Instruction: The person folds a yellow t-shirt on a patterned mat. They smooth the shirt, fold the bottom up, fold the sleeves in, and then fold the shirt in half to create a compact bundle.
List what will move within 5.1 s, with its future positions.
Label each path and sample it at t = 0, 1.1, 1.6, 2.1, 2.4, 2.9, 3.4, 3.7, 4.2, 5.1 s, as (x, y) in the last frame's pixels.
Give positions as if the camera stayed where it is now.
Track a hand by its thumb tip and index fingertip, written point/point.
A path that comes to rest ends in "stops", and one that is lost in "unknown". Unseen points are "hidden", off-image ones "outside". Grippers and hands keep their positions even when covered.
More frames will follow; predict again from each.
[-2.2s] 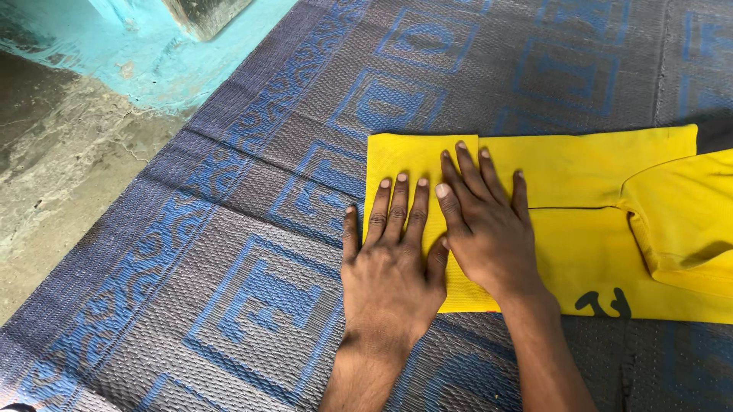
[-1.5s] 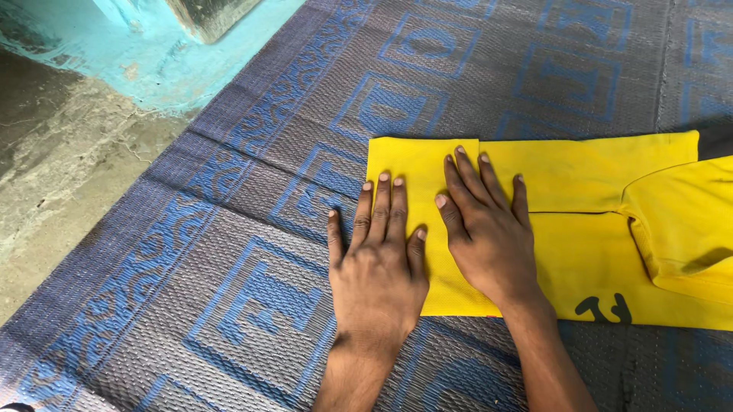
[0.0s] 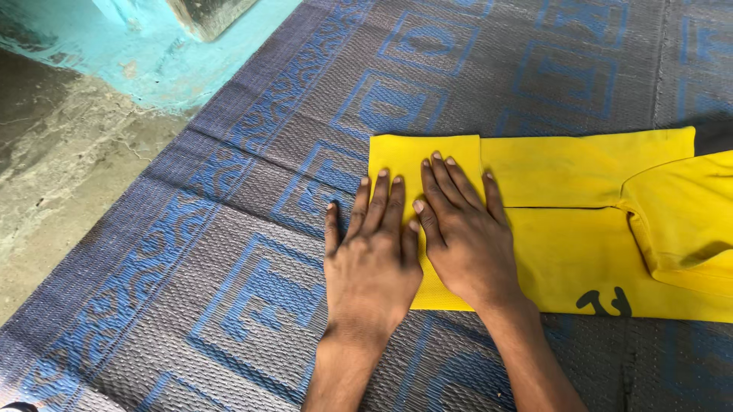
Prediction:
yellow t-shirt: (561, 224) (561, 224) (561, 224) (561, 224) (561, 224) (553, 223) (518, 213) stops
left hand: (409, 224)/(392, 179) (413, 228)/(402, 182) (415, 228)/(403, 188) (414, 230)/(404, 188) (389, 209)/(352, 170) (372, 214)/(355, 216) (315, 208)/(288, 185) (439, 225)/(414, 171) (434, 226)/(411, 177) (435, 227)/(412, 181)
right hand: (422, 207)/(431, 171) (428, 205)/(425, 170) (429, 206)/(425, 169) (425, 206)/(427, 170) (414, 200)/(415, 160) (473, 184)/(466, 160) (418, 202)/(409, 172) (455, 189)/(449, 165) (449, 192)/(444, 170) (690, 238)/outside

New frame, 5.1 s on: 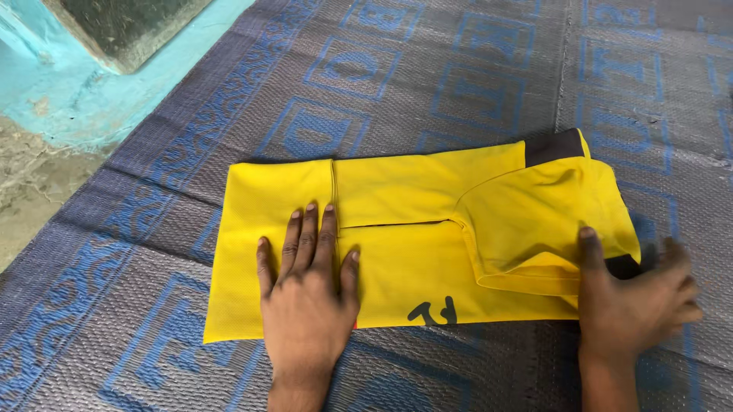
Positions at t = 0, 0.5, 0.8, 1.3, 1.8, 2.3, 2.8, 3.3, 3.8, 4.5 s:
yellow t-shirt: (421, 238) (422, 241) (409, 239) (350, 238) (342, 237) (313, 241) (311, 239) (310, 239) (302, 241) (299, 243)
left hand: (348, 251)/(326, 208) (351, 253)/(327, 209) (347, 251)/(325, 210) (359, 241)/(331, 200) (337, 246)/(347, 196) (233, 255)/(215, 196) (236, 266)/(181, 203) (255, 298)/(232, 263) (192, 330)/(164, 315) (191, 304)/(165, 267)
right hand: (584, 239)/(679, 245) (577, 229)/(617, 206) (540, 219)/(584, 177) (367, 288)/(353, 235) (376, 286)/(378, 242) (372, 324)/(391, 210) (414, 321)/(388, 300) (389, 337)/(380, 297) (386, 312)/(385, 299) (384, 316)/(386, 299)

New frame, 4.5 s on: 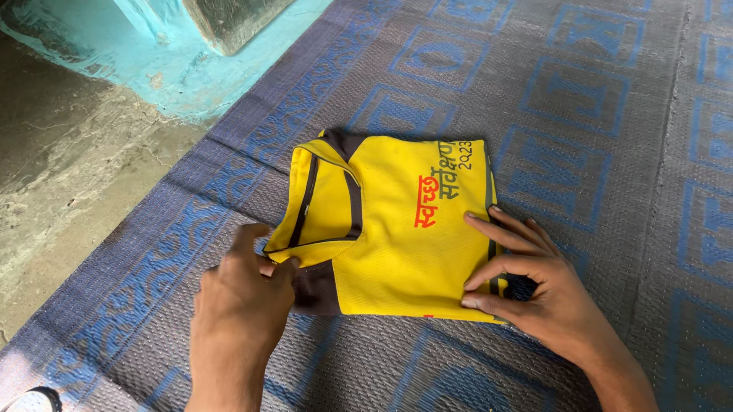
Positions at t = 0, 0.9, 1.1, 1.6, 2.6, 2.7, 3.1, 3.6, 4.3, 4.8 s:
yellow t-shirt: (389, 227) (399, 225) (398, 226) (400, 223) (400, 226) (400, 226) (390, 241) (411, 241) stops
left hand: (290, 271)/(268, 234) (433, 236)/(416, 187) (431, 235)/(414, 188) (489, 261)/(469, 207) (411, 229)/(381, 189) (410, 231)/(380, 192) (358, 240)/(357, 181) (437, 238)/(415, 194) (429, 239)/(408, 196) (516, 297)/(479, 212)
right hand: (468, 309)/(470, 292) (490, 138)/(486, 122) (491, 142)/(491, 150) (484, 141)/(487, 144) (408, 177)/(403, 141) (405, 177)/(411, 136) (432, 172)/(450, 167) (463, 213)/(483, 228) (454, 211)/(472, 167) (484, 201)/(483, 169)

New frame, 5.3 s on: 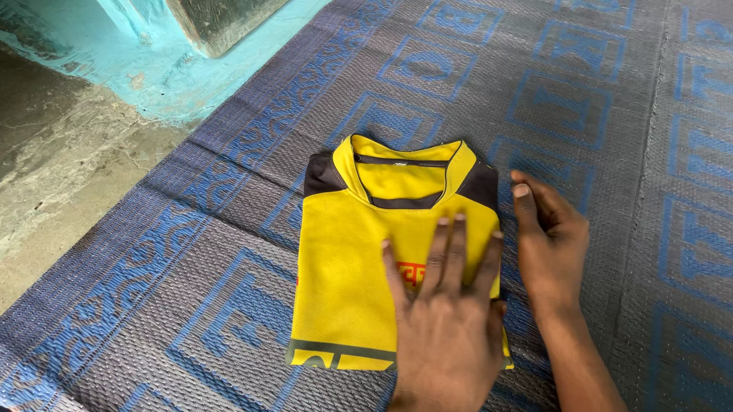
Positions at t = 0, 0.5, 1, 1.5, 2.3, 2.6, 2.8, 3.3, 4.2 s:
left hand: (494, 311)/(490, 236) (483, 283)/(473, 252) (456, 266)/(431, 224) (408, 246)/(382, 205) (398, 244)/(367, 201) (385, 243)/(351, 203) (370, 237)/(332, 202) (385, 245)/(354, 205) (385, 211)/(349, 165)
right hand: (519, 188)/(514, 176) (481, 199)/(481, 176) (488, 197)/(490, 171) (470, 226)/(482, 185) (452, 242)/(465, 199) (455, 239)/(467, 197) (469, 236)/(486, 192) (466, 232)/(480, 192) (425, 217)/(440, 160)

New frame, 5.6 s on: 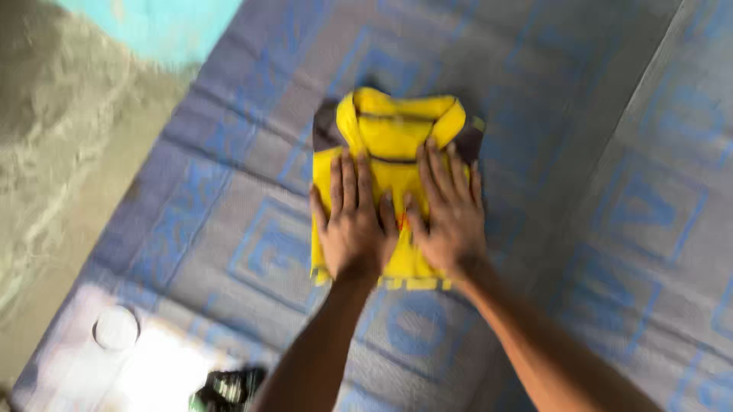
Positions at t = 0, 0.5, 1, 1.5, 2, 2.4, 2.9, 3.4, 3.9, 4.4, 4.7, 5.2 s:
left hand: (386, 193)/(357, 152) (383, 197)/(353, 156) (379, 197)/(351, 153) (383, 224)/(351, 181) (392, 289)/(362, 247) (399, 289)/(382, 248) (390, 276)/(371, 232) (376, 268)/(341, 229) (380, 283)/(349, 244) (384, 303)/(356, 264) (385, 305)/(354, 267) (389, 312)/(368, 274)
right hand: (407, 195)/(423, 146) (403, 201)/(420, 148) (403, 200)/(421, 147) (407, 234)/(421, 182) (413, 293)/(429, 244) (406, 295)/(420, 249) (414, 286)/(434, 237) (412, 282)/(440, 232) (407, 299)/(432, 254) (407, 323)/(432, 276) (407, 327)/(432, 279) (405, 330)/(422, 285)

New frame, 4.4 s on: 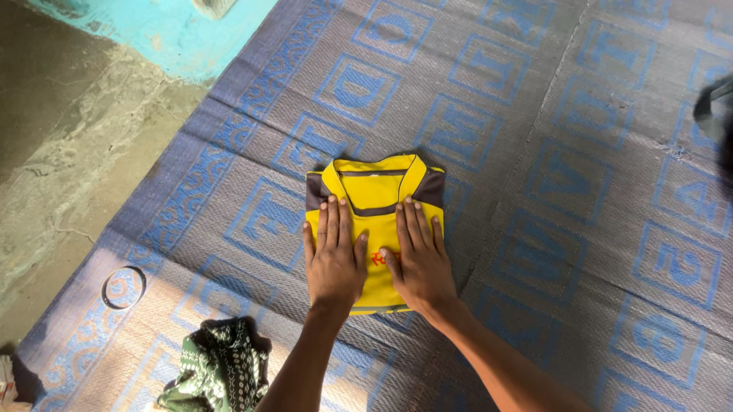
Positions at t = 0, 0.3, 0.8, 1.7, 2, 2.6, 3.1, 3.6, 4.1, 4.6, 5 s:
left hand: (363, 233)/(340, 200) (365, 235)/(338, 202) (368, 243)/(350, 209) (352, 242)/(334, 209) (353, 242)/(334, 210) (351, 244)/(333, 210) (351, 242)/(333, 210) (354, 242)/(335, 209) (382, 215)/(359, 179) (372, 201)/(343, 168) (375, 198)/(345, 167)
right hand: (383, 249)/(402, 208) (383, 252)/(402, 209) (382, 255)/(394, 215) (400, 221)/(421, 183) (432, 191)/(463, 152) (473, 220)/(507, 192) (426, 246)/(448, 207) (398, 249)/(421, 210) (390, 225)/(405, 189) (398, 206)/(413, 173) (394, 204)/(413, 170)

